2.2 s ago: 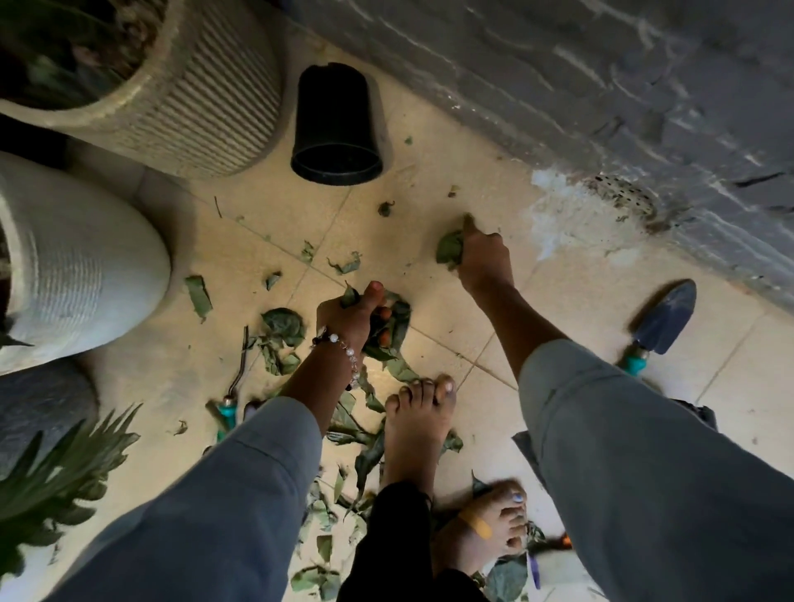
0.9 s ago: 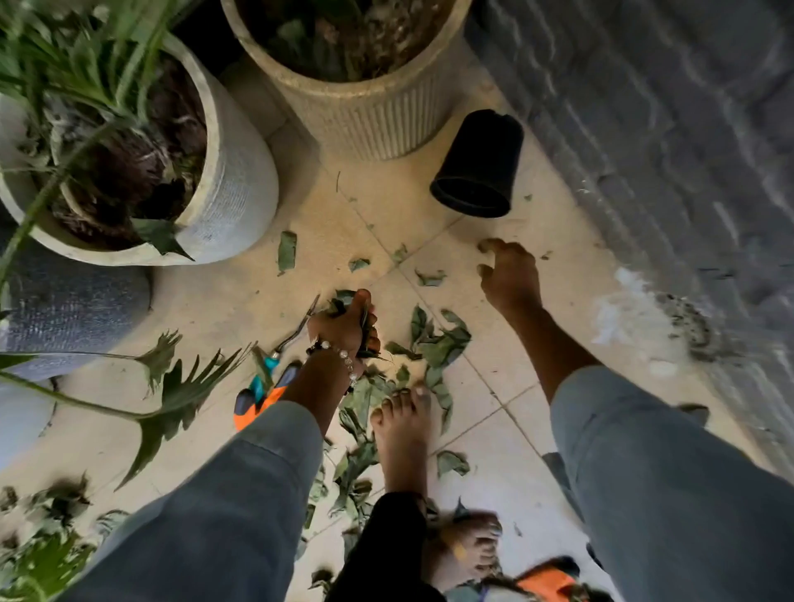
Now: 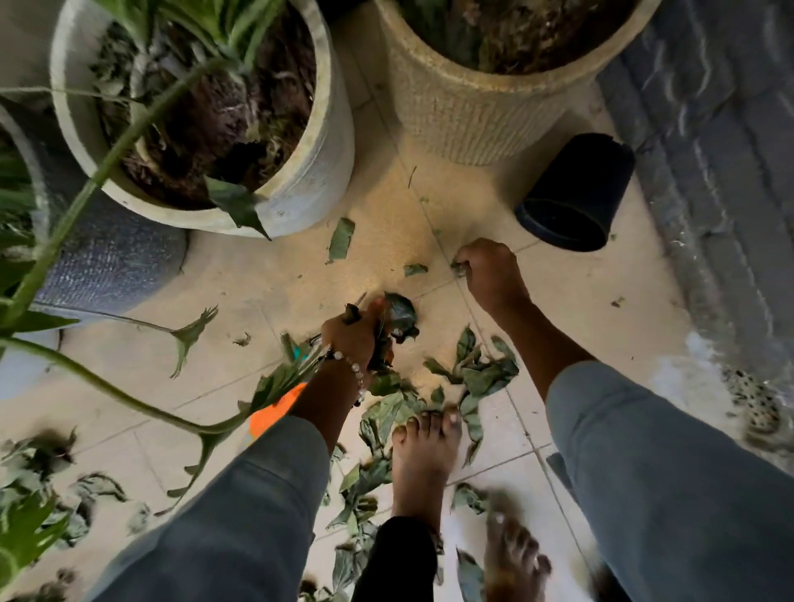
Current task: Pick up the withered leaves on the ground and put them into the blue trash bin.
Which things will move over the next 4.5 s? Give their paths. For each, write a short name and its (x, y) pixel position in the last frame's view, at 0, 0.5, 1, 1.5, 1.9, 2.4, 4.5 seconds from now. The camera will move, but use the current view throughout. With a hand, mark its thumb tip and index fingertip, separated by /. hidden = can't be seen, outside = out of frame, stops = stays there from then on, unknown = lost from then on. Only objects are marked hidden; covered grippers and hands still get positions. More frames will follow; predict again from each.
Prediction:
bunch of withered green leaves: (382, 341) (372, 369) (376, 376) (374, 376) (362, 385) hidden hidden
left hand: (408, 383)/(402, 371) (398, 378)/(396, 383) (390, 383)/(390, 382) (392, 384)/(395, 382) (388, 391)/(385, 381) (379, 391)/(383, 383) unknown
right hand: (473, 266)/(465, 263) (438, 262)/(425, 261) (397, 286)/(392, 280) (396, 323)/(389, 303) (409, 287)/(413, 282) (352, 274)/(339, 262) unknown

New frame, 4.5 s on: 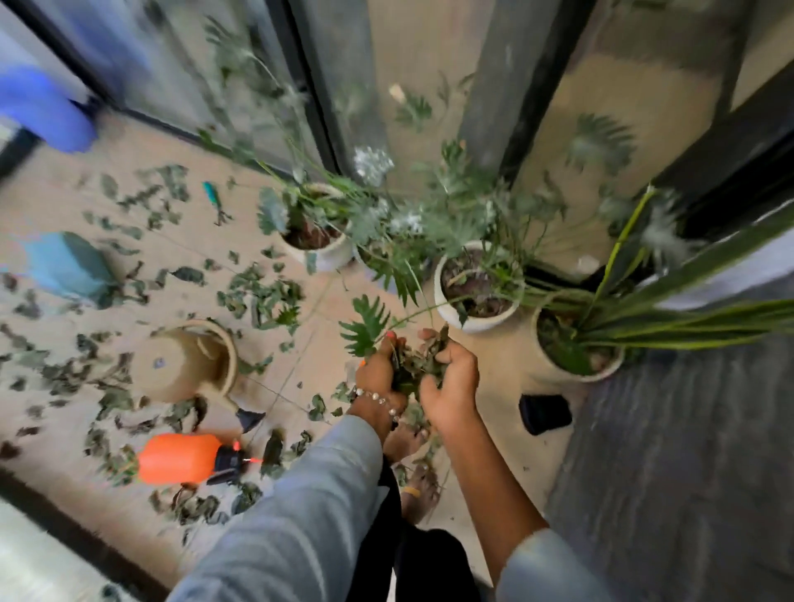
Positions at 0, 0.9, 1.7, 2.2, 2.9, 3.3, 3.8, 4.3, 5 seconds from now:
bunch of withered green leaves: (417, 362) (37, 172) outside outside outside outside outside outside hidden
left hand: (391, 333)/(398, 344) (16, 155)/(58, 166) outside outside outside outside outside outside outside
right hand: (430, 362)/(414, 341) outside/(5, 147) outside outside outside outside outside outside outside

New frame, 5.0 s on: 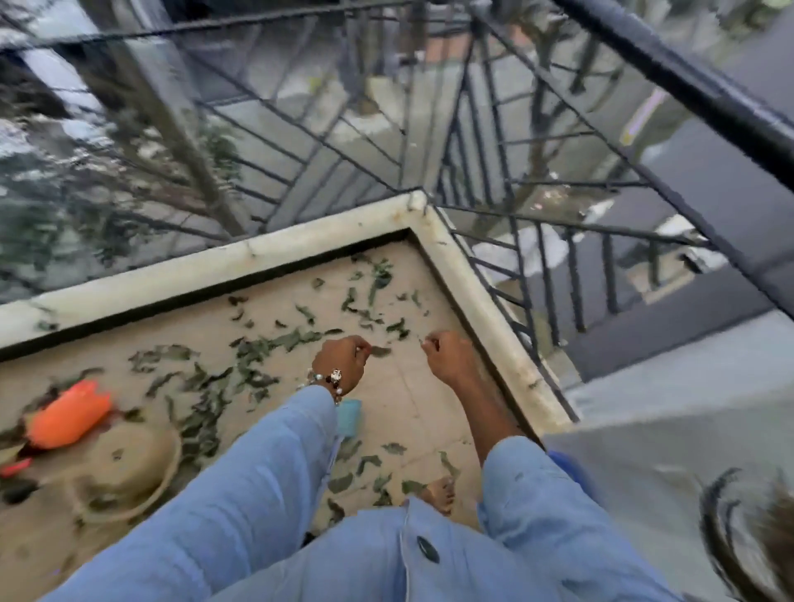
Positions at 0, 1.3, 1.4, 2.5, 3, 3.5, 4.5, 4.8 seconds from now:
left hand: (354, 351)/(360, 352) outside outside outside outside outside outside outside
right hand: (416, 341)/(420, 349) outside outside outside outside outside outside outside

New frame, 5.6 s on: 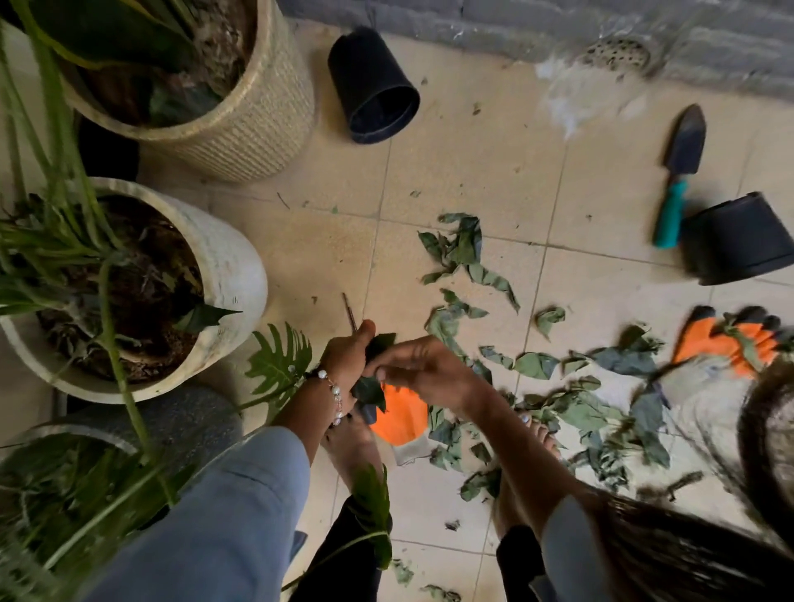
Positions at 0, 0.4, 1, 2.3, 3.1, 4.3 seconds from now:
bunch of withered green leaves: (375, 366) (354, 350) (391, 333) (356, 328) (362, 317) (390, 374)
left hand: (369, 316)/(379, 350) (348, 275)/(351, 318) (395, 280)/(405, 307) (343, 288)/(357, 312) (341, 277)/(365, 303) (384, 307)/(365, 338)
right hand: (389, 364)/(373, 359) (449, 301)/(434, 281) (407, 323)/(396, 319) (458, 255)/(452, 243) (454, 222)/(451, 222) (502, 310)/(492, 300)

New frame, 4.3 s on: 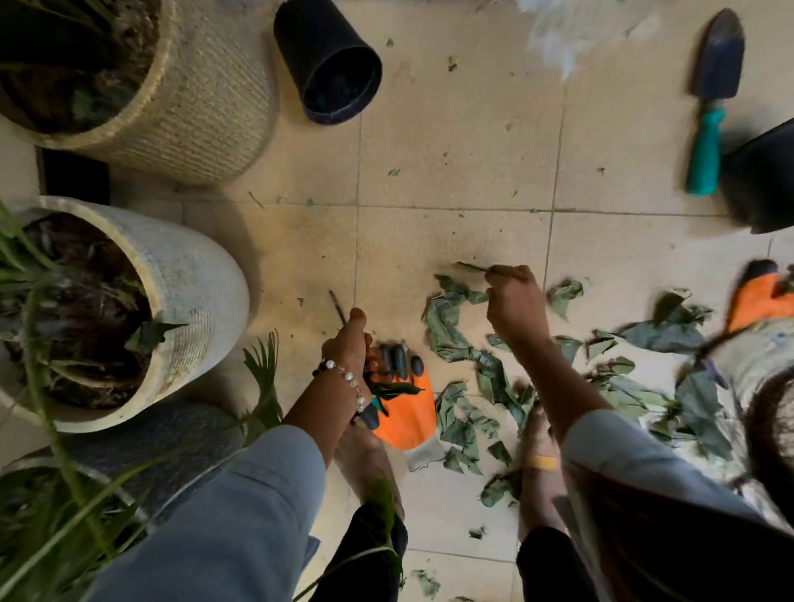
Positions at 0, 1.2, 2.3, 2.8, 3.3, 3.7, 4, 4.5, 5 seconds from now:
bunch of withered green leaves: (382, 375) (453, 372) hidden (427, 433) (442, 426) (439, 405) (440, 405) (465, 415) (499, 401)
clump of dark green leaves: hidden hidden (520, 378) (504, 391) (533, 350) (553, 331) (558, 355) (561, 365) (586, 363)
left hand: (364, 302)/(356, 338) (416, 319)/(462, 339) unknown
right hand: (503, 291)/(491, 280) (468, 371)/(452, 346) (538, 360)/(526, 341) (518, 365)/(516, 350) (553, 338)/(561, 315) (573, 314)/(568, 301) (561, 353)/(561, 339) (577, 361)/(574, 344) (612, 355)/(607, 339)

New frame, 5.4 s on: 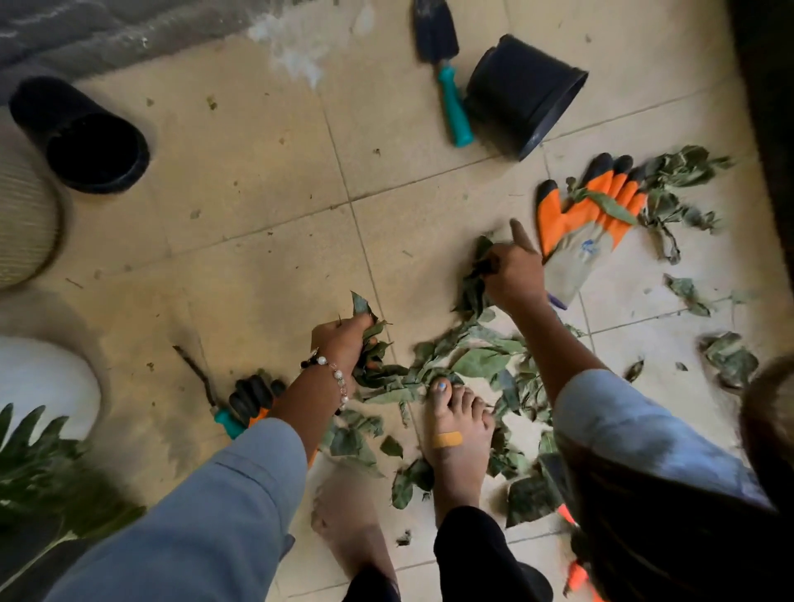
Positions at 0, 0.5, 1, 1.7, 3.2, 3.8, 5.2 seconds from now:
bunch of withered green leaves: (373, 350) (396, 331) (386, 340) (379, 317) outside outside hidden
clump of dark green leaves: (476, 276) (464, 297) (480, 285) (444, 258) hidden hidden hidden
left hand: (372, 319)/(373, 328) (395, 300)/(394, 309) (385, 309)/(386, 317) (380, 290)/(381, 298) outside outside unknown
right hand: (498, 272)/(487, 263) (480, 297)/(482, 273) (510, 288)/(502, 283) (459, 258)/(456, 252) (617, 201)/(621, 196) (691, 159)/(706, 165) unknown

